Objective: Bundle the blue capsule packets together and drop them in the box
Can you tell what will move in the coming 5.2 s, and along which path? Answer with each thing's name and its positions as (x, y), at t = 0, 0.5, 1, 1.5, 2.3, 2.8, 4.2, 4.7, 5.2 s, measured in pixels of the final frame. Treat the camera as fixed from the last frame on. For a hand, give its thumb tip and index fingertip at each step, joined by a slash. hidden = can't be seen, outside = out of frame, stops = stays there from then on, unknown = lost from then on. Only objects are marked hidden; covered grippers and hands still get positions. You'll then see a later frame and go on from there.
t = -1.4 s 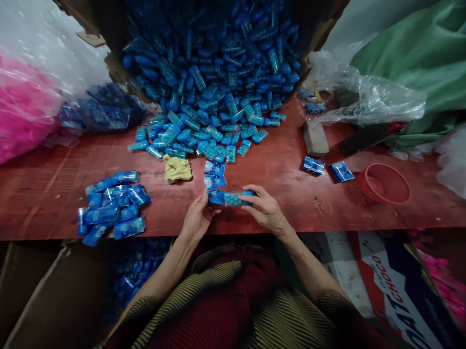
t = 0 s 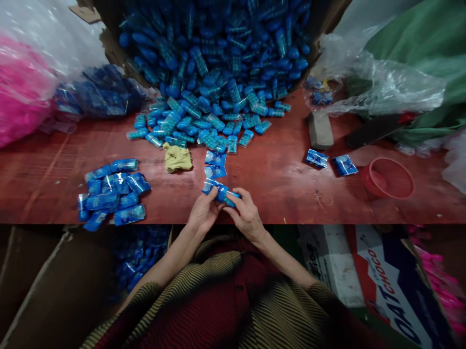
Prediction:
blue capsule bottle: (228, 197) (227, 198) (232, 199) (233, 196) (208, 192) (114, 163) hidden hidden hidden
blue printed wrapper sleeve: (215, 189) (222, 192) (228, 194) (230, 192) (204, 189) (116, 164) hidden hidden hidden
bunch of wrapped blue capsule packets: (113, 192) (113, 192) (113, 192) (113, 192) (113, 192) (113, 192) (110, 196) (110, 198) (89, 226)
left hand: (218, 186)/(216, 188) (223, 192)/(228, 183) (231, 193)/(235, 190) (231, 192)/(235, 191) (205, 187)/(212, 189) (194, 181)/(197, 181) (130, 151)/(125, 146) (125, 170)/(127, 162) (85, 227)/(87, 220)
right hand: (230, 206)/(225, 195) (232, 207)/(233, 182) (235, 212)/(228, 182) (238, 205)/(229, 184) (216, 201)/(213, 189) (219, 176)/(218, 173) (173, 183)/(173, 166) (125, 180)/(128, 164) (89, 246)/(88, 230)

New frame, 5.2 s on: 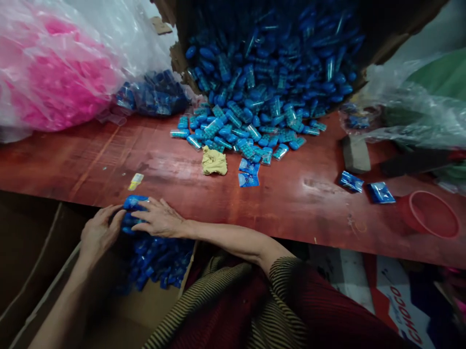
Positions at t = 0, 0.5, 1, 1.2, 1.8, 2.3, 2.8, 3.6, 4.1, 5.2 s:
left hand: (127, 213)/(128, 207) (213, 169)/(213, 159) (230, 180)/(228, 171) (243, 190)/(240, 183) (261, 186)/(254, 185) (259, 181)/(254, 182) (253, 180)/(247, 181) (262, 177)/(255, 175) (261, 181)/(256, 183) (255, 182)/(248, 185)
right hand: (131, 232)/(130, 217) (214, 176)/(219, 158) (256, 183)/(254, 181) (255, 182)/(254, 183) (258, 185)/(258, 193) (263, 176)/(263, 189) (252, 181)/(250, 182) (261, 175)/(262, 185) (268, 175)/(266, 190) (270, 139)/(268, 131)

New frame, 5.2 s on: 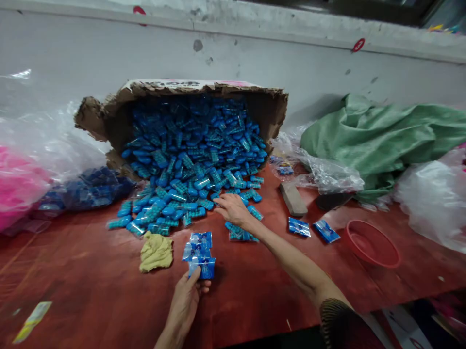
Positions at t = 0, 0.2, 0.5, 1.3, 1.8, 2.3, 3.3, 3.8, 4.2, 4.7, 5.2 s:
clear plastic tube: hidden hidden hidden hidden hidden hidden hidden hidden (134, 197) (136, 199) (124, 229)
left hand: (205, 265)/(202, 269) (203, 265)/(202, 271) (203, 266)/(204, 274) (198, 268)/(205, 277) (199, 266)/(204, 274) (201, 268)/(205, 274) (194, 270)/(207, 277) stops
right hand: (214, 210)/(212, 201) (201, 193)/(198, 184) (226, 199)/(218, 192) (136, 227)/(126, 224) (181, 215)/(164, 219) (184, 237)/(179, 235) (123, 225)/(120, 221) (166, 215)/(157, 214) (186, 209)/(188, 211) (148, 210)/(143, 197) (183, 209)/(179, 212)

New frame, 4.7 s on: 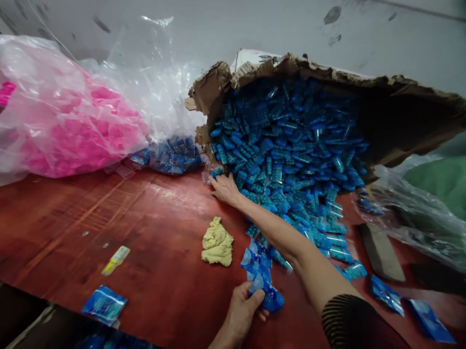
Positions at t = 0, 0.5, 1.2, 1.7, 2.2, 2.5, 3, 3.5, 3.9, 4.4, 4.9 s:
blue printed wrapper sleeve: (267, 295) (266, 292) (264, 289) (264, 284) (246, 270) (260, 296) (265, 312) (280, 335) (267, 327) (267, 334) (269, 330)
blue capsule bottle: hidden hidden hidden hidden (302, 277) (302, 277) (302, 277) (302, 277) (302, 277) (298, 272) outside
clear plastic tube: (206, 178) (192, 206) stops
left hand: (266, 290)/(266, 298) (267, 289)/(265, 295) (266, 287)/(265, 294) (267, 289)/(262, 287) (252, 273)/(250, 275) (266, 299)/(259, 297) (258, 307)/(266, 319) (284, 348)/(272, 333) (255, 318)/(263, 336) (254, 320)/(261, 343) (255, 317)/(266, 335)
right hand: (212, 193)/(210, 178) (248, 207)/(240, 208) (206, 198)/(202, 198) (278, 252)/(264, 244) (255, 269)/(250, 254) (272, 296)/(264, 274) (296, 294)/(291, 277) (281, 333)/(277, 303) (293, 307)/(289, 285) (296, 281)/(293, 258) outside/(322, 320)

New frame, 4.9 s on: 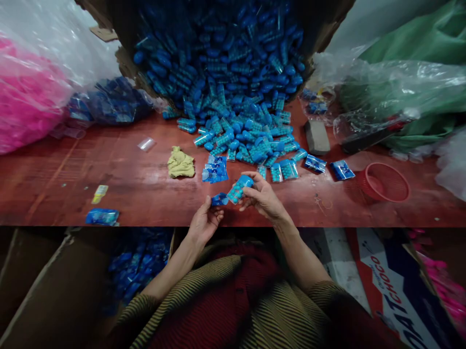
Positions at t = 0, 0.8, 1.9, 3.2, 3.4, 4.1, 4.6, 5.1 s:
blue printed wrapper sleeve: (219, 200) (218, 199) (215, 199) (222, 198) (199, 201) (132, 196) stops
blue capsule bottle: (240, 189) (237, 194) (224, 201) (226, 201) (203, 202) (135, 195) stops
blue printed wrapper sleeve: hidden hidden hidden hidden (213, 176) (211, 175) (207, 183) (212, 188)
left hand: (210, 197)/(216, 201) (209, 194)/(213, 197) (215, 193)/(215, 196) (229, 197)/(236, 199) (208, 198)/(214, 200) (198, 200)/(204, 198) (211, 180)/(210, 182) (214, 182)/(212, 184)
right hand: (242, 188)/(243, 175) (237, 199)/(247, 183) (225, 210)/(232, 196) (231, 208)/(226, 191) (224, 208)/(218, 195) (214, 173)/(215, 173) (214, 181)/(213, 182) (216, 183)/(217, 189)

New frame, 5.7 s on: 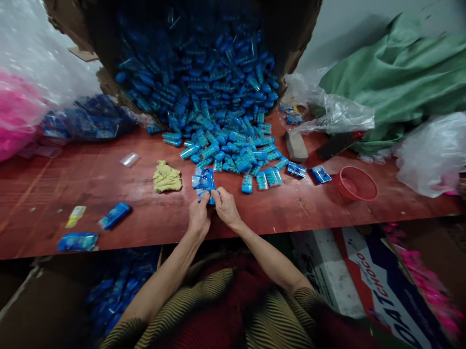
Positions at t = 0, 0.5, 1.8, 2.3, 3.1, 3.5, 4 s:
blue capsule bottle: (247, 183) (245, 183) (227, 201) (227, 206) (226, 205) (227, 209) (229, 206)
left hand: (211, 190)/(209, 193) (206, 200)/(206, 204) (203, 199)/(207, 204) (205, 200)/(208, 205) (205, 199)/(208, 201) (206, 197)/(204, 201) (202, 197)/(202, 201)
right hand: (213, 190)/(216, 199) (242, 189)/(247, 185) (230, 199)/(228, 194) (231, 204)/(225, 198) (231, 206)/(223, 202) (231, 206)/(224, 202) (233, 203)/(229, 200)

